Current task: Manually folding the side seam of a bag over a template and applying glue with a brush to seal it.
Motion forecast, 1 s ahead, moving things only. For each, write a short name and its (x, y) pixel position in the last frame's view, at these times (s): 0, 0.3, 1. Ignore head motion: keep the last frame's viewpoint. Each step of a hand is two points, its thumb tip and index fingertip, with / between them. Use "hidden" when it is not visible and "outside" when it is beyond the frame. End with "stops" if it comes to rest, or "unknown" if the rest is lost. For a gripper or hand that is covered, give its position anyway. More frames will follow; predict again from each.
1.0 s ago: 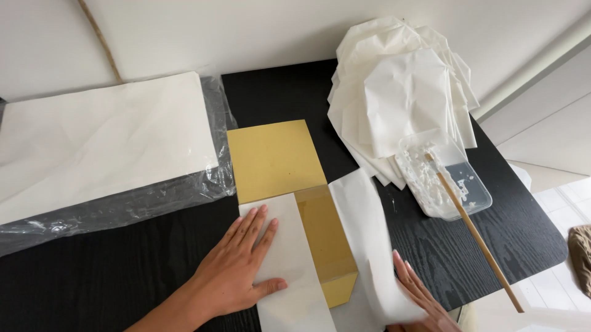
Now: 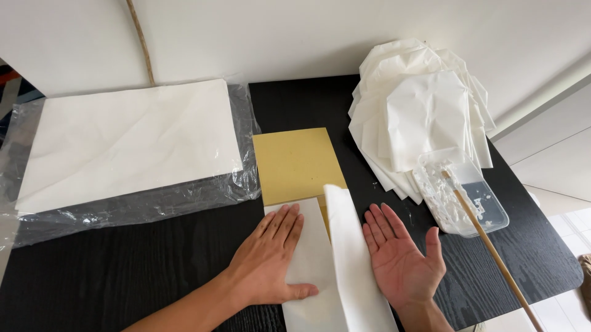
left hand: (319, 292)/(302, 215) (324, 310)/(301, 211) (326, 308)/(301, 212)
right hand: (434, 225)/(383, 205) (421, 226)/(376, 205) (324, 240)/(332, 200)

